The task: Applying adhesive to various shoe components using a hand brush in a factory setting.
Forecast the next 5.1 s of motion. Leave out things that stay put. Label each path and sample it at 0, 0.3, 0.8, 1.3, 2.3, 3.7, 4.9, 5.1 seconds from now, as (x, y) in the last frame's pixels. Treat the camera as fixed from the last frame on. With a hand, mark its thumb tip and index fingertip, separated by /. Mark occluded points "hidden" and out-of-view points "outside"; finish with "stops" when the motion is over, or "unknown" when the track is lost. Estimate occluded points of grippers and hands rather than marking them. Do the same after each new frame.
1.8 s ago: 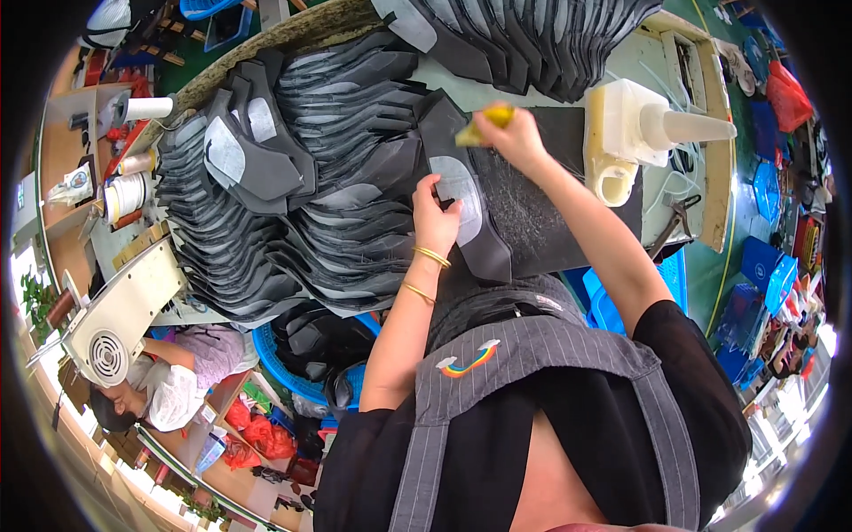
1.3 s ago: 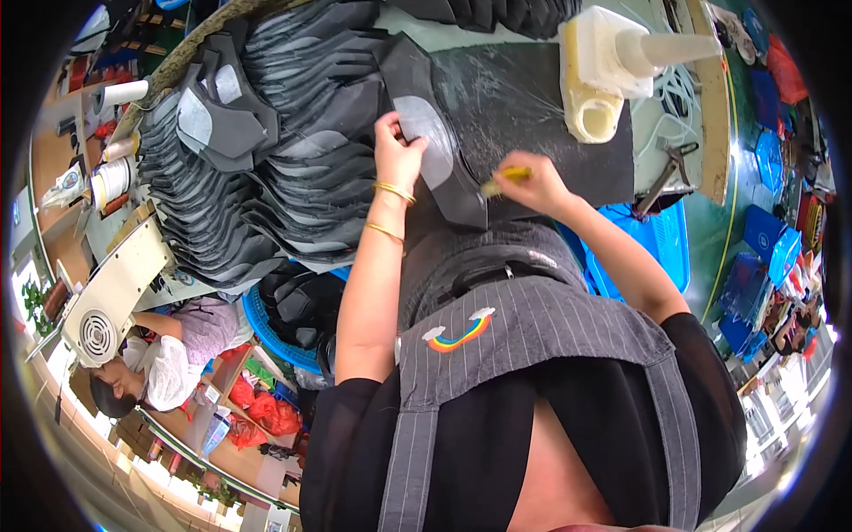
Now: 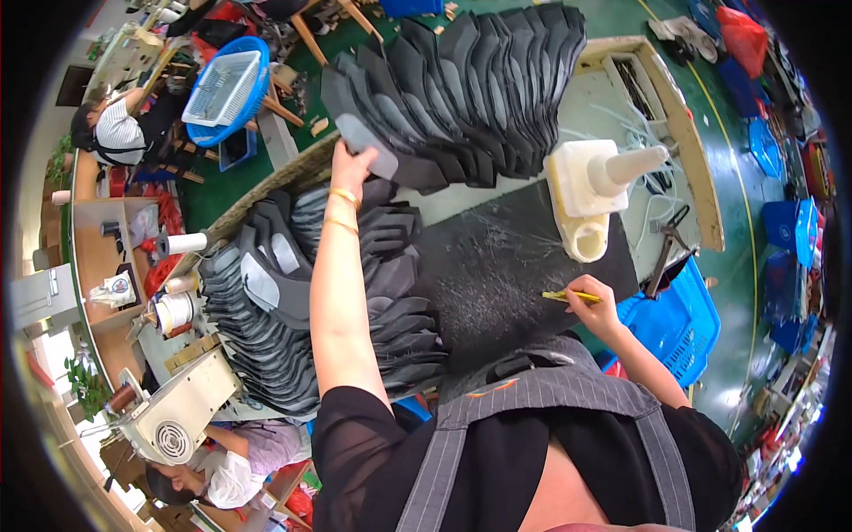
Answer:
yellow glue brush: (571, 297) (549, 293) (325, 262) (304, 261) (648, 279) (667, 141) (616, 48) (611, 141)
black and grey shoe panel: (373, 144) (379, 127) (369, 139) (369, 139) (369, 139) (369, 139) (421, 115) (421, 115)
small stack of black and grey shoe panels: (276, 269) (276, 269) (279, 266) (246, 262) (495, 282) stops
long row of overlapping black shoe panels: (463, 96) (463, 96) (463, 96) (463, 96) (463, 96) (463, 96) (510, 83) (512, 82)
left hand: (372, 149)/(362, 135) (377, 133)/(348, 130) (288, 289)/(284, 288) (253, 310)/(243, 285) (255, 279)/(255, 275) (345, 161)/(342, 161) (430, 136)/(409, 120) (429, 138)/(403, 122)
right hand: (567, 296)/(567, 295) (543, 291)/(542, 289) (304, 275)/(322, 267) (290, 307)/(287, 257) (632, 280)/(639, 272) (665, 157)/(676, 153) (607, 51)/(616, 50) (608, 148)/(616, 144)

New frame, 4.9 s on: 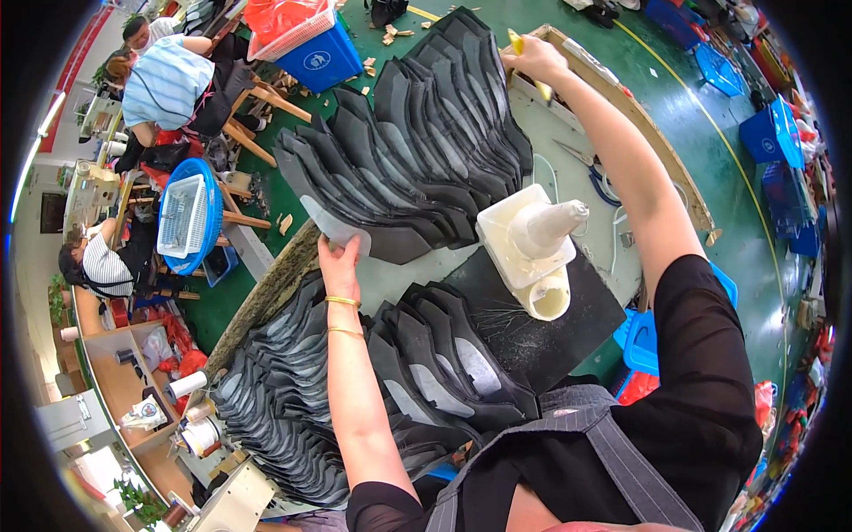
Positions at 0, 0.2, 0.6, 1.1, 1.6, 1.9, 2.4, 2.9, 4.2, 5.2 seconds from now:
yellow glue brush: (522, 53) (553, 161) (654, 150) (597, 298) (564, 307) (437, 327) (434, 329) (464, 363) (485, 427) (562, 336)
long row of overlapping black shoe panels: (419, 149) (416, 151) (417, 188) stops
black and grey shoe panel: hidden hidden (404, 378) (412, 424) (438, 376) (461, 370) (451, 378) (431, 378) (434, 366) (322, 232)
left hand: (357, 238)/(336, 225) (355, 243)/(330, 230) (393, 375)/(383, 374) (420, 432)/(402, 418) (415, 365)/(412, 359) (429, 358)/(426, 355) (431, 372)/(428, 358) (412, 376)/(400, 366) (414, 373)/(419, 363) (325, 275)/(318, 278)
right hand: (512, 62)/(524, 55) (552, 171)/(560, 161) (648, 166)/(655, 161) (598, 294)/(593, 290) (554, 286)/(549, 285) (430, 320)/(434, 319) (422, 323)/(434, 323) (456, 371)/(462, 362) (481, 426)/(475, 425) (558, 330)/(556, 325)

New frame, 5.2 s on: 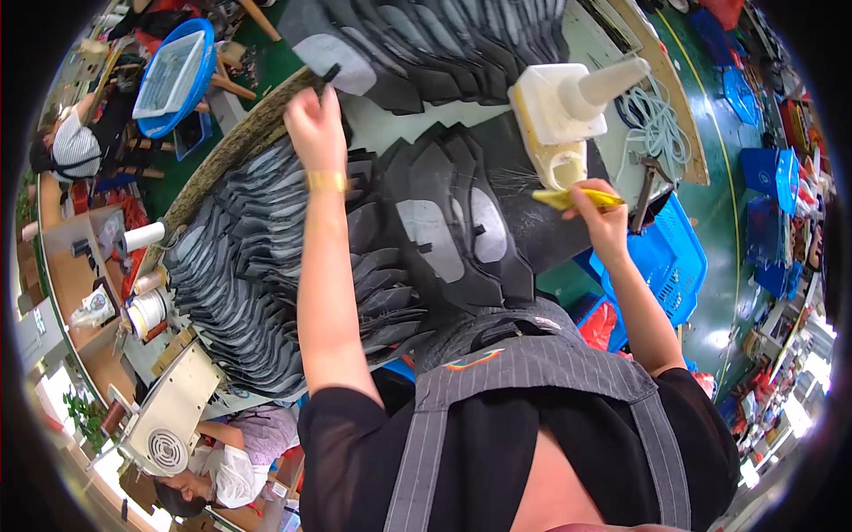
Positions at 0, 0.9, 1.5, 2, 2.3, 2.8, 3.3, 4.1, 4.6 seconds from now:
yellow glue brush: (575, 199) (461, 166) (522, 201) (512, 254) (575, 237) (454, 209) (509, 254) (500, 238) (493, 202)
black and grey shoe panel: (341, 60) (344, 80) (344, 80) (344, 80) (344, 80) (344, 80) (344, 80) (344, 80) hidden
black and grey shoe panel: (431, 237) (438, 242) (416, 239) (420, 290) (414, 295) (437, 257) (434, 244) (424, 268) (312, 89)
left hand: (333, 101)/(320, 108) (422, 219)/(406, 214) (417, 255)/(412, 237) (387, 295)/(383, 270) (392, 275)/(385, 259) (415, 239)/(413, 229) (411, 231)/(407, 219) (401, 274)/(395, 244) (288, 85)/(278, 94)
right hand: (574, 192)/(569, 188) (440, 159)/(448, 161) (507, 206)/(512, 201) (515, 274)/(512, 268) (550, 253)/(560, 250) (442, 208)/(454, 212) (500, 266)/(506, 260) (493, 239)/(489, 240) (488, 202)/(487, 202)

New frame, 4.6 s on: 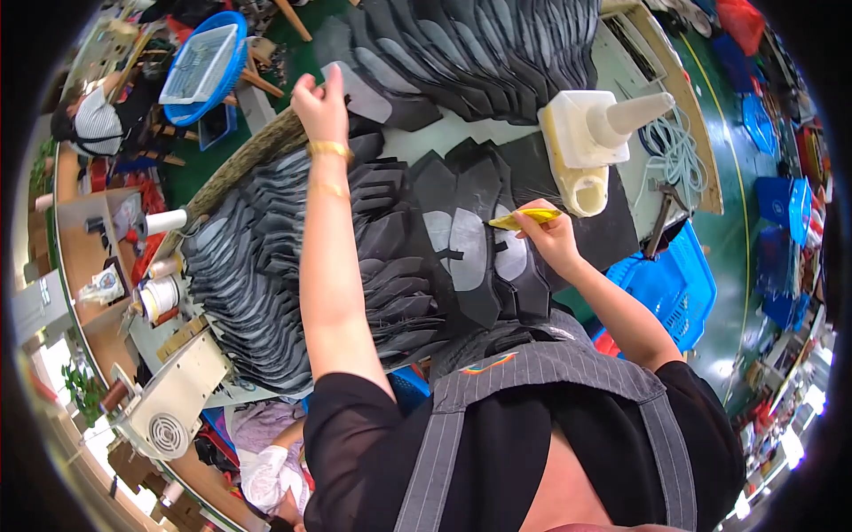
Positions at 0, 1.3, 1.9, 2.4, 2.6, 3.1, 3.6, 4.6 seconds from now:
yellow glue brush: (524, 218) (505, 170) (544, 240) (558, 295) (598, 270) (538, 251) (546, 279) (525, 243)
black and grey shoe panel: (470, 246) (486, 252) (478, 247) (483, 274) (488, 247) (491, 240) (492, 243) (449, 216)
left hand: (340, 81)/(328, 89) (474, 234)/(470, 234) (460, 235)/(459, 226) (467, 275)/(465, 254) (472, 237)/(467, 226) (473, 221)/(466, 210) (453, 209)/(467, 212) (424, 207)/(423, 183)
right hand: (520, 218)/(519, 218) (497, 162)/(506, 165) (534, 237)/(540, 237) (555, 318)/(558, 315) (572, 277)/(578, 271) (526, 250)/(530, 246) (535, 275)/(539, 273) (523, 238)/(520, 237)

